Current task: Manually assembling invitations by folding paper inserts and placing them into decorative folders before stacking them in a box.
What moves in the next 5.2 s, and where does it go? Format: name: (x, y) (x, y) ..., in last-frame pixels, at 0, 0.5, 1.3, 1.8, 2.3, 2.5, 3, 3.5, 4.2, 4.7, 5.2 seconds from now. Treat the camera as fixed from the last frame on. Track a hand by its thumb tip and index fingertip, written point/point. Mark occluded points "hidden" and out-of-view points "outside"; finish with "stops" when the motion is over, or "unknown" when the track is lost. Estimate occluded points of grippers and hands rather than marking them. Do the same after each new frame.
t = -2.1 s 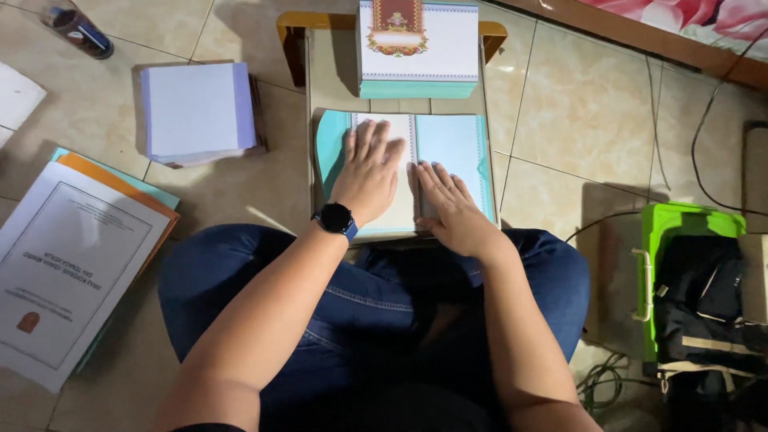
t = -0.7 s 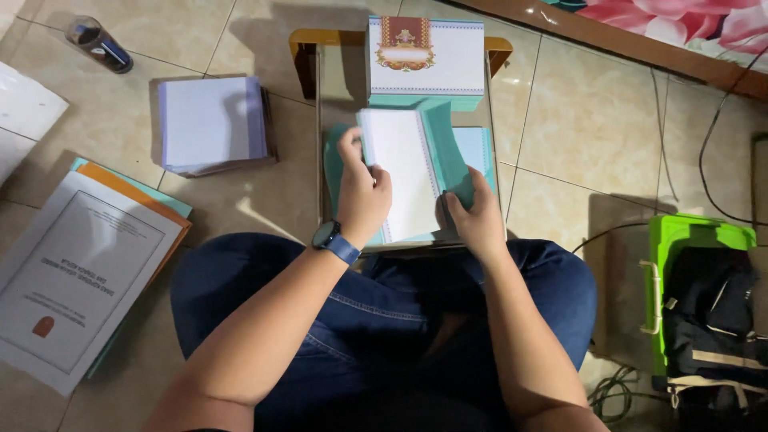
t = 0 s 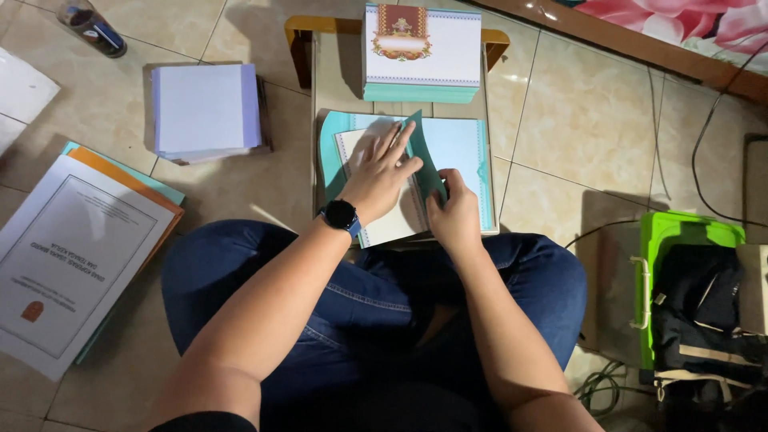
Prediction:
teal and white invitation card: (391, 182) (383, 188) (383, 188) (388, 190) (385, 181) (383, 184) (449, 142) (439, 41) (424, 50) stops
teal and white invitation card: (451, 150) (451, 150) (451, 150) (451, 150) (451, 150) (451, 150) (451, 150) (451, 150) (451, 150) (451, 150) (423, 159)
left hand: (395, 171)/(411, 167) (400, 164)/(409, 142) (390, 165)/(387, 135) (389, 166)/(387, 134) (402, 269)/(409, 186) (390, 225)/(395, 204) (402, 155)/(406, 169) (397, 78)/(370, 19) (393, 86)/(376, 53) (397, 91)/(380, 59) (432, 199)/(431, 160)
right hand: (433, 195)/(435, 177) (430, 194)/(414, 193) (407, 197)/(404, 160) (398, 164)/(393, 129) (424, 203)/(443, 159) (465, 190)/(463, 162) (479, 165)/(490, 140) (485, 73)/(494, 45) (462, 98)/(477, 61) (478, 103)/(495, 66) (473, 186)/(495, 169)

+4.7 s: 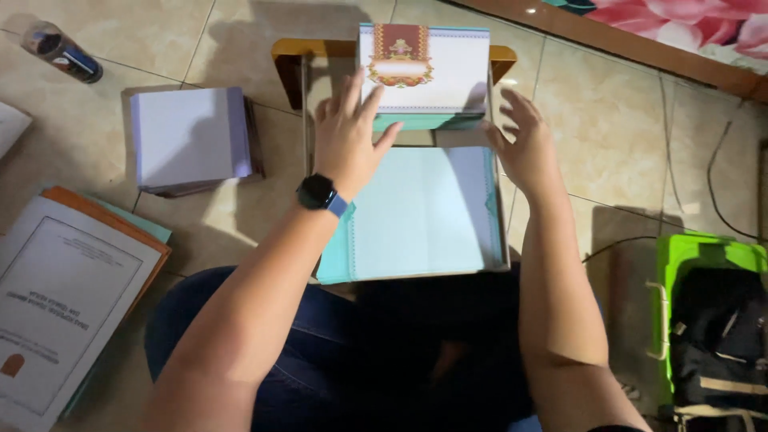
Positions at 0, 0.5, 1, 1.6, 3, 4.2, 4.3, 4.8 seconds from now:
teal and white invitation card: (414, 212) (406, 191) (412, 195) (411, 197) (401, 189) (413, 191) (394, 190) (383, 195)
left hand: (398, 119)/(379, 85) (436, 235)/(435, 192) (431, 240)/(425, 190) (421, 241)/(428, 194) (388, 170)/(388, 171) (387, 194)/(371, 166) (385, 194)/(369, 168) (397, 192)/(399, 159)
right hand: (486, 131)/(504, 91) (480, 216)/(503, 195) (484, 224)/(502, 194) (456, 243)/(494, 195) (408, 240)/(420, 195) (447, 252)/(469, 223) (425, 258)/(448, 217) (416, 227)/(409, 189)

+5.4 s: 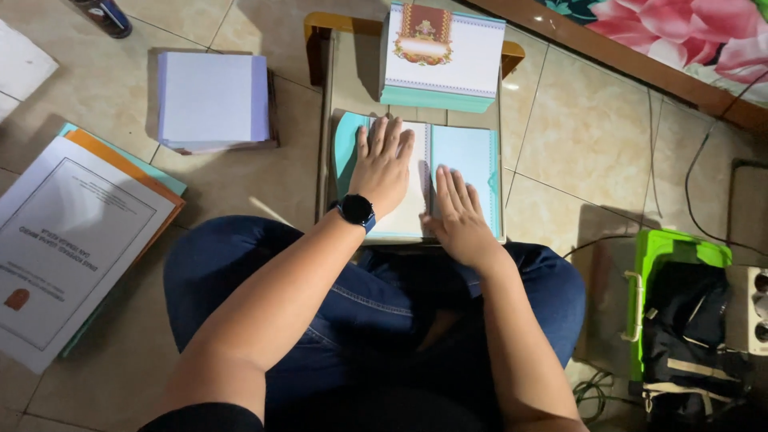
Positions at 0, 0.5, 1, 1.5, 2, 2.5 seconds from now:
teal and white invitation card: (389, 178) (393, 179) (424, 190) (433, 152) (395, 181) (399, 178)
left hand: (404, 162)/(411, 133) (396, 161)/(404, 124) (428, 157)/(419, 156) (396, 161)/(391, 131) (401, 168)/(407, 134) (409, 165)/(409, 134)
right hand: (424, 218)/(440, 171) (429, 212)/(459, 179) (477, 191)/(479, 182) (459, 190)/(476, 168) (423, 219)/(426, 184) (422, 178)/(417, 140)

